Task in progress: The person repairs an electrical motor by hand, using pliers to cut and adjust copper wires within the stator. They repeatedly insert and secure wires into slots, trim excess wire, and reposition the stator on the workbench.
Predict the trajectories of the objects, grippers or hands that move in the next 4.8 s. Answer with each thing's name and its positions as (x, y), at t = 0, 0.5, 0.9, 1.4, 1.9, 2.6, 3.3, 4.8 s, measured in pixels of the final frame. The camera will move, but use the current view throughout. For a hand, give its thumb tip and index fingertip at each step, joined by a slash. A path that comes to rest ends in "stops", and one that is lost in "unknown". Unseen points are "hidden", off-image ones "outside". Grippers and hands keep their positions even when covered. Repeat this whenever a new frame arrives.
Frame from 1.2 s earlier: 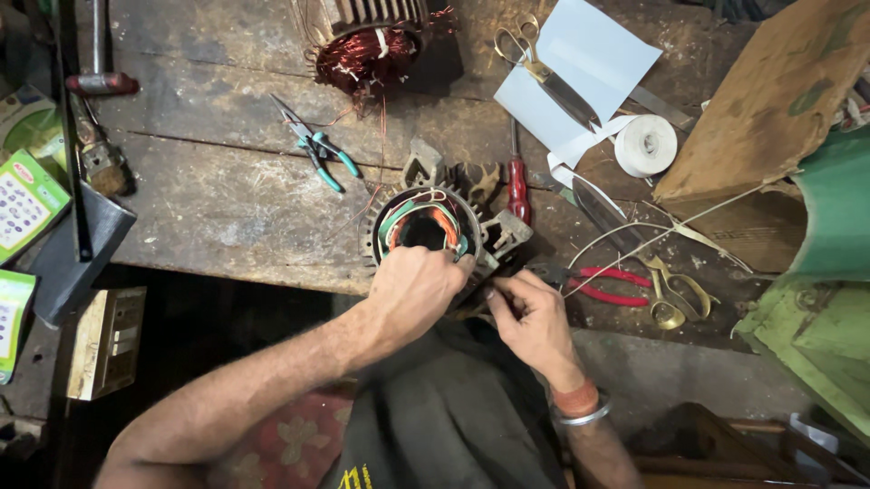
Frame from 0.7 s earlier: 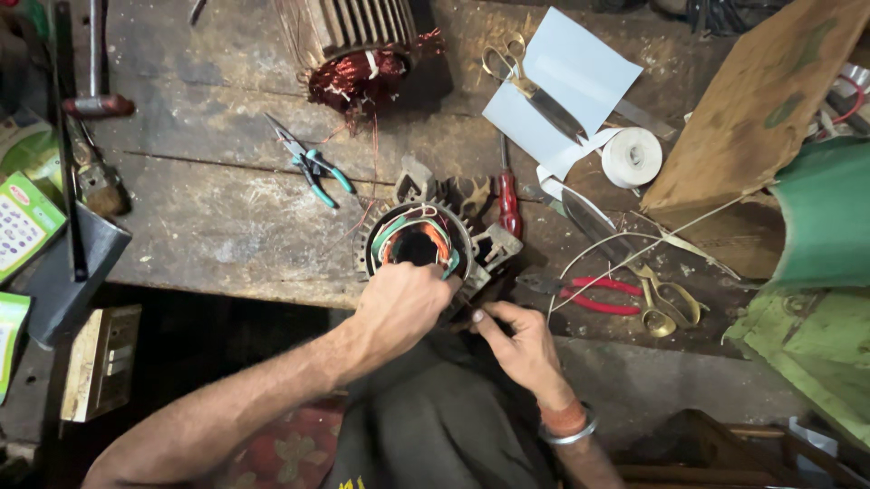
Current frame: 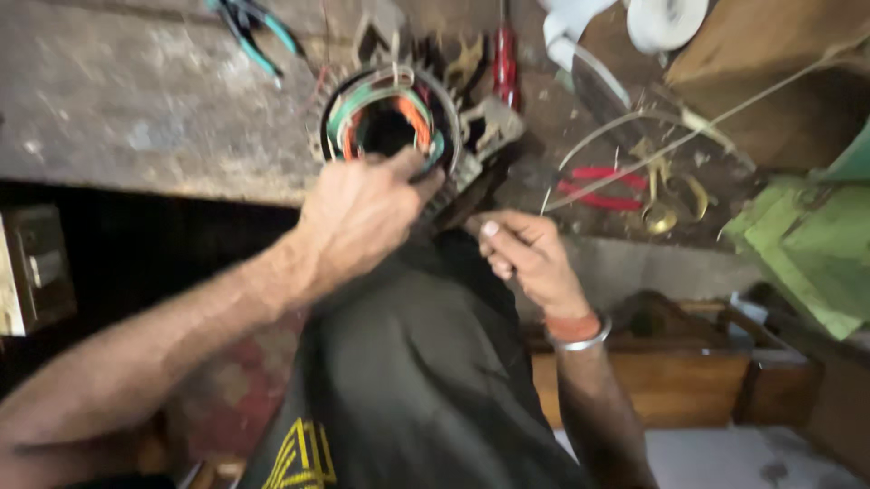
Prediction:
thin copper lead wires: (457, 225) (498, 250) (482, 245) (454, 222) (449, 223) (468, 212) (458, 213) hidden
left hand: (406, 205)/(431, 172) (406, 215)/(432, 176) (407, 219)/(430, 176) (411, 218)/(430, 174) (410, 217)/(434, 144) (421, 206)/(447, 179) (414, 195)/(418, 191) (417, 197)/(425, 185)
right hand: (492, 225)/(474, 224) (539, 293)/(522, 296) (561, 356)/(552, 370) (482, 229)/(487, 208) (470, 230)/(468, 214) (478, 225)/(474, 214) (482, 236)/(466, 219) (451, 207)/(442, 202)

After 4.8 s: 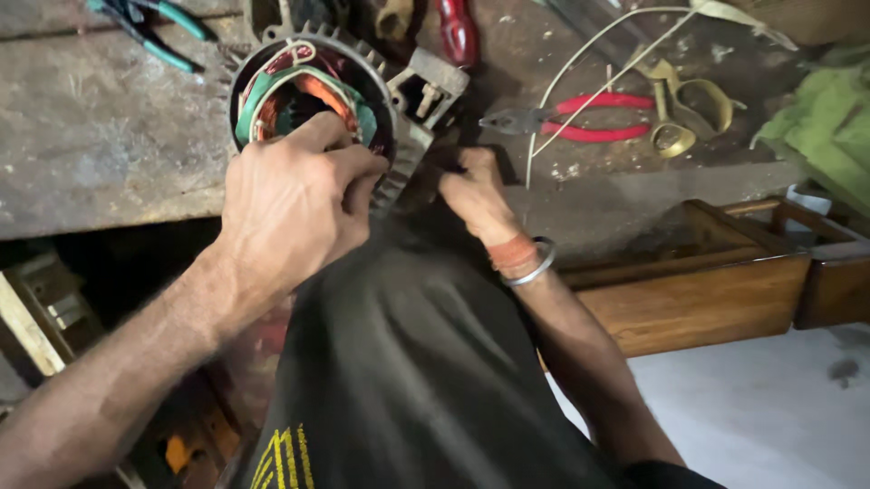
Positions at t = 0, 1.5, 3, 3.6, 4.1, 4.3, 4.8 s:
thin copper lead wires: hidden (486, 200) (504, 176) (494, 169) (451, 200) (443, 204) (432, 158)
left hand: (369, 179)/(375, 164) (285, 165)/(277, 144) (490, 139)/(508, 112) (474, 139)/(492, 98) (434, 85)/(439, 59) (417, 100)/(430, 63) (416, 117)/(449, 55)
right hand: (431, 170)/(421, 165) (558, 201)/(549, 175) (495, 178)/(526, 130) (492, 211)/(482, 190) (485, 244)/(478, 229) (603, 214)/(607, 182) (442, 187)/(435, 157)

